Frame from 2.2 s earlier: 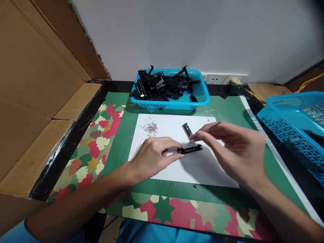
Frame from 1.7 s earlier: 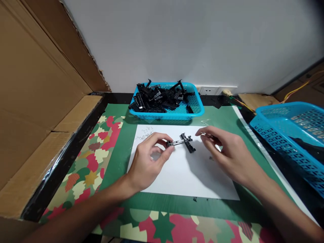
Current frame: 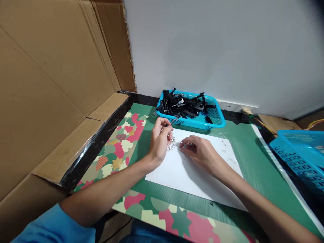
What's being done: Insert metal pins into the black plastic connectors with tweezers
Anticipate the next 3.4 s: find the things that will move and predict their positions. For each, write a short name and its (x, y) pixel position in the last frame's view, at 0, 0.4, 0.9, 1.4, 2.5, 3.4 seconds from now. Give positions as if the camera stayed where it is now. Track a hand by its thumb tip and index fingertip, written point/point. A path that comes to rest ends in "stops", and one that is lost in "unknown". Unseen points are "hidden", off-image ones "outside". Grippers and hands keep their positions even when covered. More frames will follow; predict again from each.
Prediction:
black plastic connector: (174, 122) (173, 122) (178, 126) (199, 147) (206, 153) (206, 164)
thin metal tweezers: hidden hidden hidden hidden (225, 149) (221, 158)
left hand: (173, 126)/(169, 126) (176, 128)/(175, 129) (180, 133)/(180, 133) (204, 153)/(203, 154) (208, 158)/(211, 162) (201, 171)/(206, 173)
right hand: (185, 147)/(180, 148) (182, 144)/(180, 147) (189, 140)/(190, 144) (203, 154)/(201, 146) (216, 151)/(218, 157) (214, 160)/(218, 170)

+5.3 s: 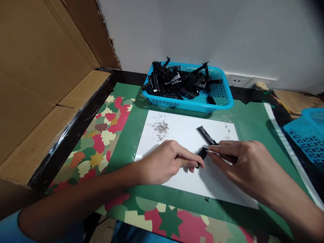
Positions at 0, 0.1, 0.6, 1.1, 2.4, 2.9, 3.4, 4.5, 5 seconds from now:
black plastic connector: (201, 155) (201, 156) (201, 154) (206, 164) (220, 162) hidden hidden hidden hidden
black plastic connector: hidden hidden hidden hidden hidden hidden hidden (207, 144) (195, 132)
thin metal tweezers: (217, 153) (217, 155) (241, 146) (228, 153) hidden hidden hidden hidden hidden
left hand: (196, 164)/(207, 169) (196, 165)/(207, 169) (198, 161)/(207, 166) (197, 168)/(208, 177) (209, 157)/(204, 157) (186, 130)/(191, 136) (171, 119)/(176, 124) (205, 174)/(214, 153) (200, 149)/(191, 147)
right hand: (212, 153)/(205, 158) (214, 153)/(207, 158) (230, 148)/(217, 146) (229, 152)/(228, 157) (231, 176)/(219, 162) unknown

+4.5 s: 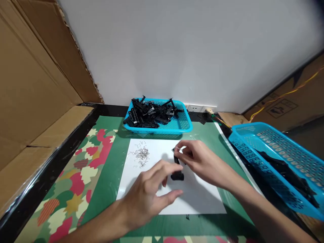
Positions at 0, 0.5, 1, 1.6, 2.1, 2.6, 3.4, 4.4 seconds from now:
black plastic connector: (177, 164) (167, 155) (169, 157) (181, 168) (172, 164) (170, 159) stops
left hand: (178, 191)/(182, 171) (170, 170)/(165, 169) (172, 167)/(171, 172) (176, 173)/(176, 190) (171, 167)/(170, 182) (171, 166)/(171, 180) (171, 170)/(165, 152) (174, 174)/(168, 149)
right hand: (174, 150)/(176, 158) (199, 163)/(202, 165) (200, 160)/(203, 164) (181, 177)/(177, 179) (177, 173)/(174, 173) (171, 172)/(173, 173) (182, 167)/(177, 167) (183, 173)/(177, 174)

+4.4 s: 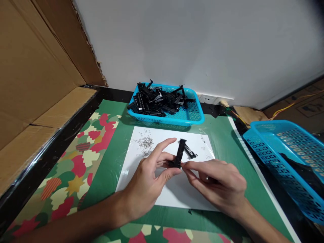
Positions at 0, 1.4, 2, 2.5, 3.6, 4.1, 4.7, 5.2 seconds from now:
black plastic connector: (179, 153) (174, 163) (182, 167) (178, 171) (201, 212) (199, 198) (188, 181) (168, 165)
thin metal tweezers: hidden (195, 174) (204, 158) hidden hidden hidden hidden (190, 162)
left hand: (181, 168)/(175, 140) (178, 169)/(178, 161) (174, 172)/(177, 170) (175, 174)/(176, 176) (196, 228)/(203, 209) (187, 219)/(204, 216) (183, 199)/(194, 191) (179, 166)/(179, 174)
right hand: (191, 168)/(185, 169) (191, 166)/(184, 163) (200, 159)/(194, 156) (181, 163)/(184, 168) (167, 148)/(169, 155) (154, 147)/(156, 149) (172, 146)/(182, 152) (177, 168)/(180, 170)

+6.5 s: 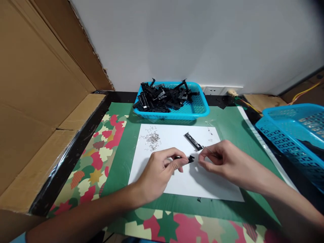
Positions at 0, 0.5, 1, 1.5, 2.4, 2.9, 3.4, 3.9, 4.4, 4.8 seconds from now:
black plastic connector: (186, 160) (187, 161) (186, 159) (183, 158) (181, 160) (182, 155) (181, 157) (181, 158) (184, 156) (186, 156)
left hand: (189, 159)/(187, 163) (190, 161)/(188, 167) (189, 159)/(187, 168) (187, 154)/(185, 165) (180, 147)/(181, 160) (182, 152)/(181, 163) (179, 158)/(179, 165) (180, 163)/(180, 168) (182, 155)/(184, 167) (182, 155)/(187, 166)
right hand: (198, 164)/(204, 169) (194, 161)/(200, 169) (191, 156)/(195, 164) (192, 156)/(197, 167) (190, 159)/(195, 170) (201, 140)/(197, 148) (195, 143)/(192, 148) (193, 144)/(189, 149) stops

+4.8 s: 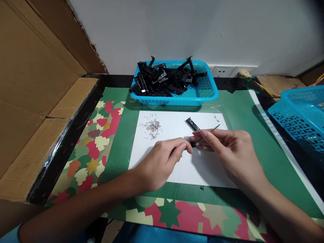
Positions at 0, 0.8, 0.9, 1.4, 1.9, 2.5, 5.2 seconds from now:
black plastic connector: (190, 144) (193, 138) (194, 143) outside hidden hidden hidden
left hand: (186, 144)/(190, 155) (186, 138)/(183, 141) (184, 138)/(178, 139) (188, 141)/(188, 144) (181, 139)/(185, 143) (178, 147)/(185, 155) (191, 146)/(191, 136)
right hand: (198, 131)/(193, 136) (227, 126)/(212, 125) (203, 148)/(201, 136) outside (243, 85)/(244, 93) (188, 87)/(183, 85) unknown

